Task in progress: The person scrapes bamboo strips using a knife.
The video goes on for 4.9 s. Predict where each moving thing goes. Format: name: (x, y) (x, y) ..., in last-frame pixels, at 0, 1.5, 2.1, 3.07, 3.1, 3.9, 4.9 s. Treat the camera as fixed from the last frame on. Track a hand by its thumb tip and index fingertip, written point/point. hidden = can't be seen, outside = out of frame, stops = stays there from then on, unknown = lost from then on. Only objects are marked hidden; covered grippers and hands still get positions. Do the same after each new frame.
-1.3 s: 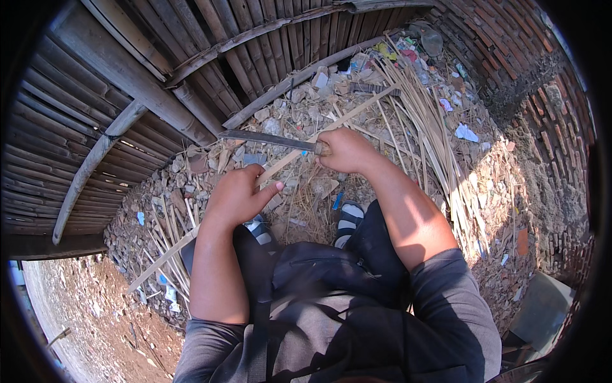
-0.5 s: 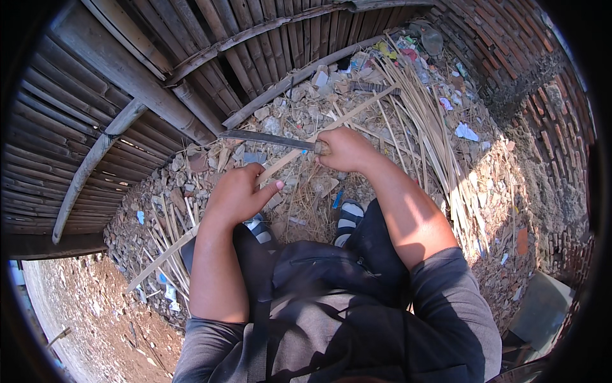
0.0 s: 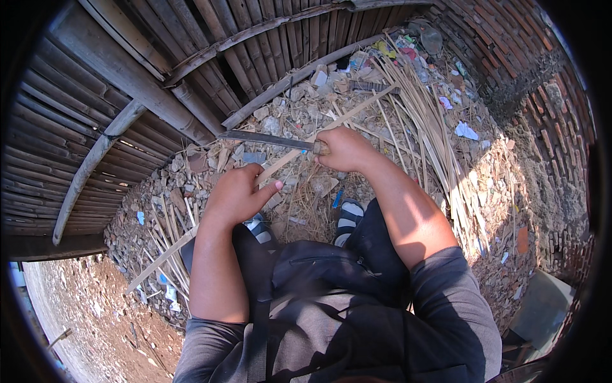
long-bladed knife: (277, 140) (275, 141) (294, 94) (325, 74) (325, 72) (298, 89) (276, 116)
long pale bamboo strip: hidden (280, 161) (290, 135) (291, 131) (291, 131) (291, 132) (289, 135)
right hand: (320, 161)/(321, 146) (322, 161)/(323, 146) (336, 137)/(338, 118) (349, 122)/(355, 109) (348, 122)/(355, 109) (339, 129)/(346, 115) (325, 145)/(327, 126)

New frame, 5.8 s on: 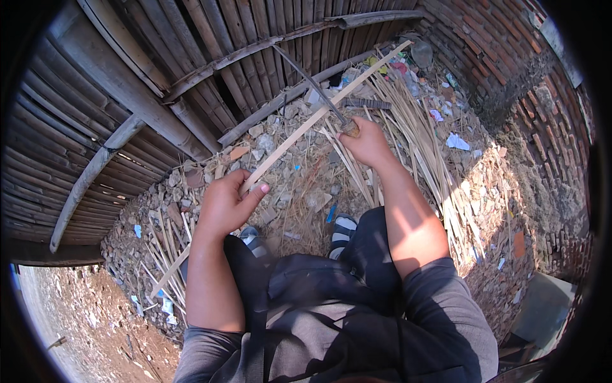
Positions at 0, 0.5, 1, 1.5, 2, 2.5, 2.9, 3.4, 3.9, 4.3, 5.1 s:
long-bladed knife: (318, 90) (272, 133) (284, 121) (275, 136) (274, 137) (274, 141) (273, 146) (272, 148) (272, 153) (271, 156) (279, 140)
long pale bamboo strip: (281, 149) (282, 150) (280, 153) (280, 164) (280, 167) (280, 169) (276, 174) (274, 177) (273, 181) (272, 183) (270, 166)
left hand: (266, 188)/(251, 185) (263, 191)/(250, 187) (267, 191)/(251, 189) (271, 195)/(253, 192) (270, 196)/(254, 190) (271, 198)/(254, 192) (272, 200)/(254, 193) (274, 200)/(254, 195) (275, 204)/(256, 194) (276, 206)/(258, 194) (263, 195)/(246, 187)
right hand: (336, 137)/(342, 123) (317, 162)/(322, 145) (321, 155)/(326, 140) (315, 164)/(319, 145) (316, 164)/(318, 148) (315, 167)/(319, 152) (315, 169)/(318, 156) (313, 172)/(316, 156) (313, 175)/(315, 160) (312, 177)/(315, 163) (320, 166)/(324, 151)

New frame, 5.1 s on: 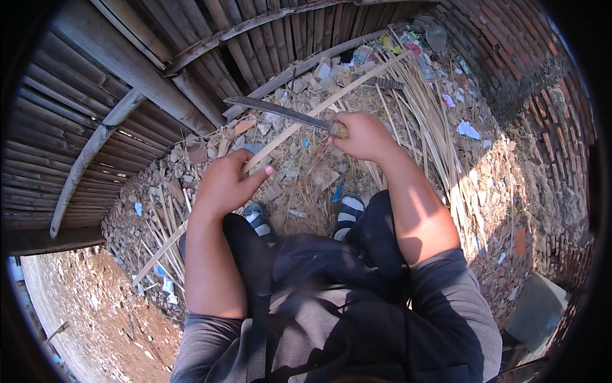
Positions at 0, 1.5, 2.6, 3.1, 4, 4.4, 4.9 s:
long-bladed knife: (289, 113) (313, 82) (332, 62) (287, 103) (326, 65) (269, 124) (273, 113)
long pale bamboo strip: (278, 140) (293, 125) (293, 126) (296, 132) (292, 127) (290, 134) (291, 128)
left hand: (270, 171)/(252, 162) (272, 165)/(257, 163) (276, 170)/(260, 168) (283, 177)/(265, 172) (277, 173)/(260, 171) stops
right hand: (331, 142)/(336, 127) (347, 121)/(355, 109) (347, 116)/(356, 99) (329, 139)/(332, 123) (345, 116)/(350, 100) (328, 139)/(330, 124) (328, 138)/(331, 120)

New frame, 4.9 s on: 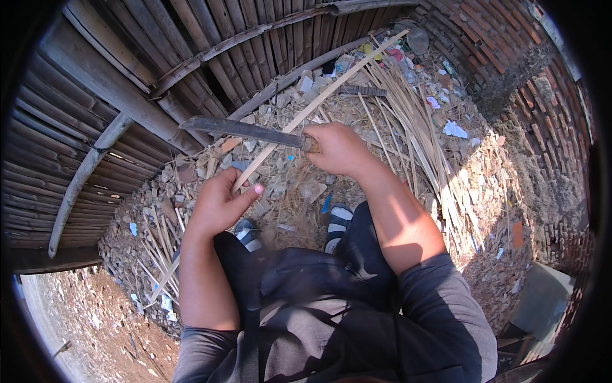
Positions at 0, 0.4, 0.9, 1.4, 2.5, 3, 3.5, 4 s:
long-bladed knife: (254, 131) (307, 77) (294, 86) (258, 127) (282, 104) (279, 109) (267, 124) (270, 124)
right hand: (310, 151)/(312, 134) (327, 127)/(335, 110) (322, 133)/(328, 121) (311, 151)/(313, 137) (319, 140)/(322, 123) (318, 144)/(322, 129) (311, 151)/(315, 136) (313, 151)/(320, 138)

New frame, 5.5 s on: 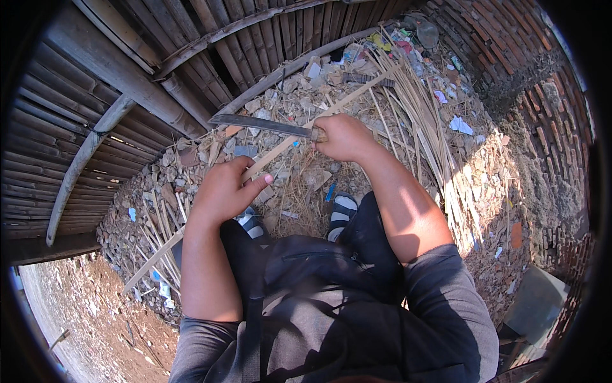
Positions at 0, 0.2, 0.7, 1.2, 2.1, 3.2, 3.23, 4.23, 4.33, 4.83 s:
long-bladed knife: (270, 125) (269, 129) (267, 126) (275, 107) (294, 81) (253, 131) (252, 131) (319, 68) (312, 70) (267, 114)
long pale bamboo strip: (270, 156) (270, 156) (267, 151) (275, 136) (279, 125) (277, 122) (277, 123) (285, 120) (281, 122) (278, 131)
left hand: (268, 180)/(251, 171) (268, 180)/(250, 171) (266, 174)/(247, 169) (262, 171)/(246, 164) (262, 166)/(245, 158) (262, 164)/(245, 157) (262, 165)/(245, 158) (265, 165)/(248, 156) (263, 166)/(246, 157) (265, 168)/(248, 161)
right hand: (318, 147)/(321, 136) (317, 149)/(319, 136) (317, 148)/(320, 134) (321, 142)/(323, 124) (329, 127)/(331, 110) (312, 146)/(314, 127) (312, 147)/(315, 129) (337, 117)/(343, 103) (333, 119)/(339, 106) (313, 144)/(318, 128)

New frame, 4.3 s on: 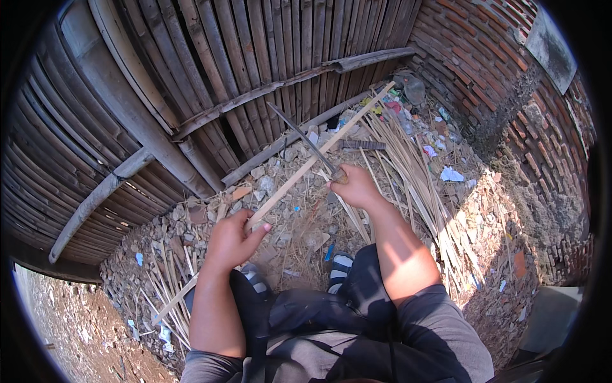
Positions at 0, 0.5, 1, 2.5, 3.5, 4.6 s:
long-bladed knife: (309, 143) (271, 182) (271, 186) (271, 193) (271, 196) (274, 203)
long pale bamboo strip: (283, 190) (280, 198) (277, 203) (272, 219) (272, 222) (268, 230)
left hand: (268, 227)/(253, 219) (269, 229)/(254, 223) (269, 232)/(254, 223) (273, 237)/(257, 230) (275, 241)/(259, 230) (276, 243)/(260, 228)
right hand: (328, 186)/(333, 173) (310, 209)/(315, 194) (312, 211)/(317, 198) (309, 216)/(312, 203) (311, 218)/(310, 203) (312, 222)/(314, 209)

